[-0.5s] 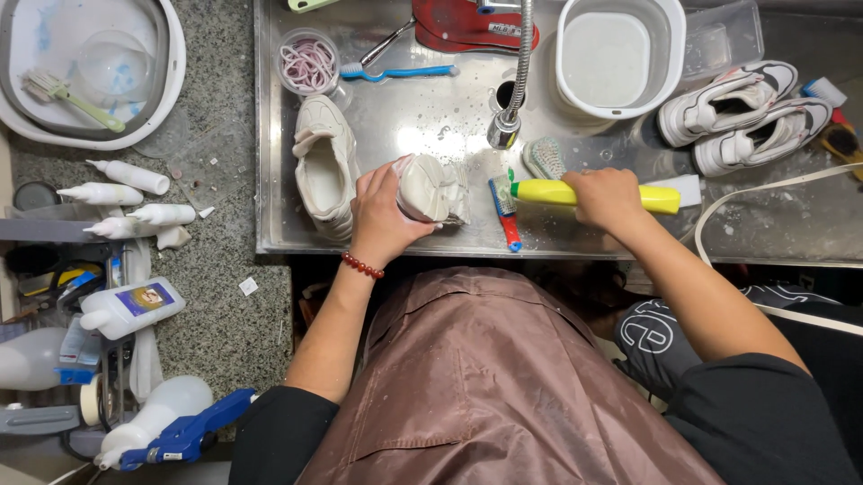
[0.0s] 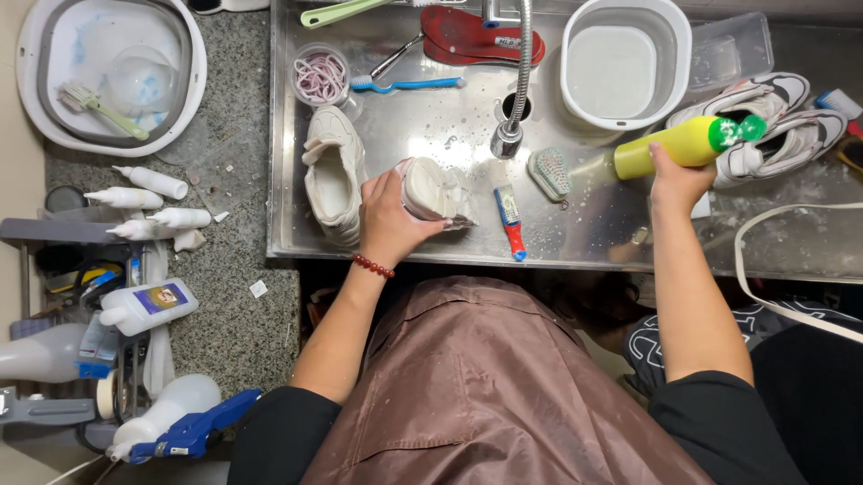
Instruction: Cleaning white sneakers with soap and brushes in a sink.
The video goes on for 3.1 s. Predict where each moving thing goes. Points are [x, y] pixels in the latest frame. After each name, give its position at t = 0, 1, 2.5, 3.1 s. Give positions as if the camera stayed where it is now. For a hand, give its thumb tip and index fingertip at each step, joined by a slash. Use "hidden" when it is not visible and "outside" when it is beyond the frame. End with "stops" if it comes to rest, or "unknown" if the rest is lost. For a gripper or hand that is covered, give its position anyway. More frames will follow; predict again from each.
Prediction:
white sneaker: [434, 193] [445, 194] [476, 197] [444, 199]
red and blue scrub brush with white bristles: [508, 218] [514, 188] [513, 132] [487, 160]
left hand: [445, 225]/[413, 163] [444, 200]/[405, 141] [464, 208]/[447, 167] [410, 186]/[397, 176]
right hand: [650, 145]/[682, 136] [515, 215]/[515, 189] [505, 145]/[500, 152] [489, 172]/[473, 164]

